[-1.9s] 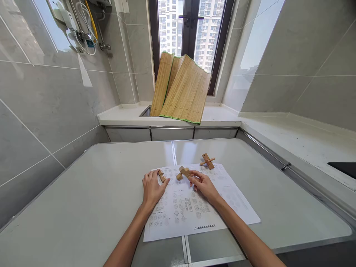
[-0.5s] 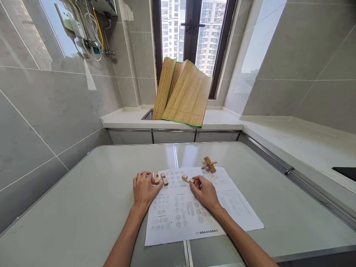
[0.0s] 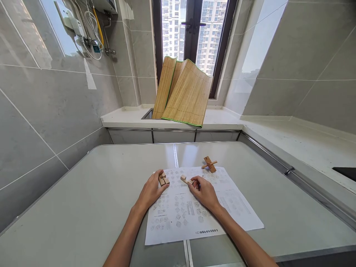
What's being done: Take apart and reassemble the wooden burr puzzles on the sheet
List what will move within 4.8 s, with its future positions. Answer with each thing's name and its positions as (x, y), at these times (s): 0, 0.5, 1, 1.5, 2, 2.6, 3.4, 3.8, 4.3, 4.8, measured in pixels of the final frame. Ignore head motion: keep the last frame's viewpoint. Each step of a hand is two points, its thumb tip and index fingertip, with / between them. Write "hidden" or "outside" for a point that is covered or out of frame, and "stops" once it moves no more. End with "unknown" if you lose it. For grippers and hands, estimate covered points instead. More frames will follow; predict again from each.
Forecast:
light notched wooden block: (161, 180) (173, 189) (171, 189) (157, 180) (160, 181) (156, 180) stops
light notched wooden block: (166, 179) (178, 186) (175, 187) (160, 178) (163, 179) (160, 179) stops
light notched wooden block: (185, 180) (182, 185) (180, 186) (164, 177) stops
brown wooden slat with side notch: (209, 165) (209, 165) (209, 165) (209, 165) (206, 164) (203, 163) (181, 187) (181, 188) (182, 184) (184, 181)
brown wooden slat with cross slot: (209, 165) (209, 165) (209, 165) (209, 165) (206, 164) (203, 163) (183, 190) (183, 191) (183, 192) (174, 181)
brown wooden slat with closed slot: (210, 164) (210, 164) (210, 164) (210, 164) (207, 164) (203, 163) (178, 188) (178, 189) (181, 183) (175, 179)
left hand: (167, 185)/(165, 172) (179, 195)/(178, 178) (179, 194)/(176, 177) (165, 182)/(161, 170) (169, 182)/(165, 169) (176, 186)/(178, 180) (188, 201)/(182, 178) (189, 202)/(182, 180) (190, 205)/(181, 178) (169, 176)/(180, 177)
right hand: (190, 183)/(191, 183) (185, 192)/(185, 189) (186, 194)/(183, 189) (190, 187)/(188, 187) unknown

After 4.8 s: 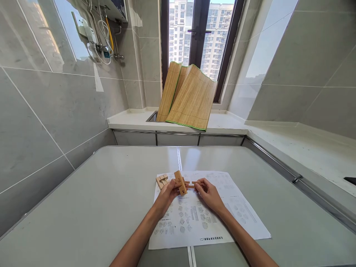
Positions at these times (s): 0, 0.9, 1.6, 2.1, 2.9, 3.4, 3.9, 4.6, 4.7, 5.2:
brown wooden slat with side notch: (189, 185) (192, 188) hidden hidden (197, 184) (194, 176) (190, 181) (187, 185) (188, 186) (188, 190)
brown wooden slat with cross slot: (180, 184) (185, 189) (191, 188) (193, 188) (187, 194) (192, 189) (190, 188) (189, 193) (189, 193) (188, 197)
brown wooden slat with closed slot: (180, 182) (185, 188) (191, 188) (191, 185) (186, 187) (186, 187) (190, 195) (189, 200) (189, 201) (190, 205)
left hand: (174, 179)/(185, 180) (184, 186)/(190, 184) (188, 189)/(189, 183) (183, 182)/(192, 184) (189, 190)/(194, 190) (184, 187)/(185, 189) (187, 193)/(187, 197) (186, 194)/(182, 194) (186, 195)/(184, 191) (193, 209)/(189, 190)
right hand: (195, 183)/(196, 187) (190, 194)/(188, 182) (190, 194)/(186, 184) (193, 190)/(188, 183) (191, 191)/(190, 192) (200, 181)/(197, 178) (198, 185)/(193, 179) (196, 188)/(189, 183) (196, 189)/(188, 184) (195, 190)/(188, 181)

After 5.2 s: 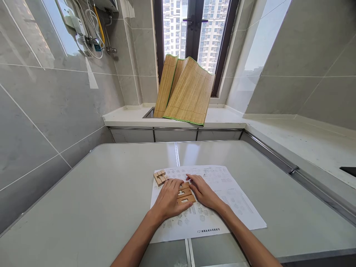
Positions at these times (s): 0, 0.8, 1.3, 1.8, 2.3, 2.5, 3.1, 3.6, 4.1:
brown wooden slat with side notch: (184, 185) hidden hidden (168, 182) stops
brown wooden slat with cross slot: (184, 192) (176, 187) (173, 188) (169, 189) stops
brown wooden slat with closed slot: (186, 200) (178, 193) (175, 195) (172, 196) stops
left hand: (190, 203)/(185, 185) (180, 195)/(183, 182) (182, 193)/(187, 191) (170, 178)/(172, 176) (150, 175)/(151, 176) (152, 184)/(151, 184) (153, 208)/(152, 203) (155, 208)/(155, 202) (159, 191)/(157, 185)
right hand: (192, 185)/(185, 176) (192, 185)/(187, 175) (191, 186)/(187, 176) (192, 185)/(187, 177) (193, 188)/(188, 184) (203, 204)/(197, 198) (220, 219)/(215, 216) (220, 218)/(216, 218) (219, 218)/(215, 219)

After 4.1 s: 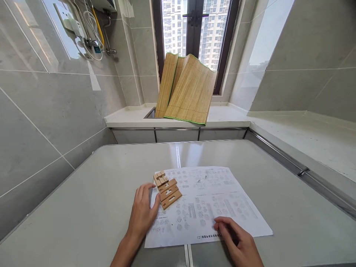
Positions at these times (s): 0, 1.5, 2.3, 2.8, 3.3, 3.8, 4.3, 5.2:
light notched wooden block: (157, 179) (197, 216) (196, 207) (199, 212) (206, 225) (205, 225) (206, 226) (194, 204)
light notched wooden block: (161, 178) (204, 216) (203, 220) hidden hidden hidden hidden (203, 219)
light notched wooden block: (165, 177) (209, 217) (210, 207) (210, 215) (207, 223) (206, 218) (206, 218) (194, 198)
left hand: (158, 194)/(156, 188) (212, 238)/(207, 201) (202, 223)/(197, 195) (206, 229)/(200, 199) (213, 249)/(208, 211) (213, 252)/(208, 214) (213, 249)/(209, 214) (201, 216)/(193, 191)
right hand: (220, 224)/(216, 224) (214, 228)/(211, 219) (220, 216)/(213, 211) (223, 221)/(215, 214) (218, 223)/(212, 220) (216, 223)/(213, 217) (215, 221)/(211, 217) (202, 226)/(205, 223)

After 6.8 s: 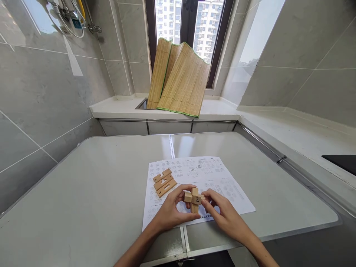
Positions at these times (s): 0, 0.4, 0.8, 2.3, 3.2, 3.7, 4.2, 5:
light notched wooden block: (195, 202) (195, 203) (209, 165) (214, 162) stops
light notched wooden block: (189, 197) (190, 199) (207, 165) (214, 162) stops
light notched wooden block: (197, 200) (198, 204) (209, 166) (215, 163) stops
brown wooden slat with side notch: (162, 175) (162, 175) (162, 175) (164, 181) (164, 176) (171, 181) stops
brown wooden slat with closed slot: (166, 188) (166, 188) hidden (167, 195) (171, 192) (174, 174) (175, 170) (174, 171)
left hand: (201, 219)/(196, 189) (199, 219)/(197, 189) (183, 193)/(182, 180) (160, 186)/(160, 181) (159, 181)/(158, 185) (168, 183)/(163, 192) stops
right hand: (204, 200)/(202, 205) (203, 199)/(204, 210) (214, 167)/(215, 173) (173, 199)/(173, 191) (176, 193)/(177, 192) (184, 175)/(181, 173) (182, 178)/(180, 169) (183, 180)/(179, 170)

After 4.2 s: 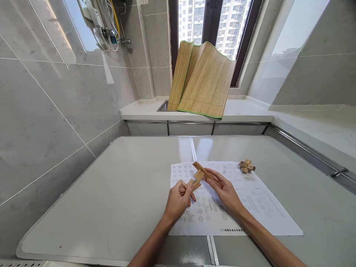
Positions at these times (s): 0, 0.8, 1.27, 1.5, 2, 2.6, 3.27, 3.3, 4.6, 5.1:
brown wooden slat with closed slot: (204, 171) (203, 172) (203, 172) (202, 173) (202, 174) (200, 175) (200, 174) (200, 174) (197, 177) (197, 177)
right hand: (209, 180)/(205, 170) (209, 182)/(204, 171) (209, 183)/(204, 171) (208, 184)/(203, 172) (207, 184)/(202, 172) (207, 185)/(202, 172) (207, 186)/(202, 173) (207, 186)/(202, 173) (206, 187)/(198, 175) (205, 187)/(199, 174)

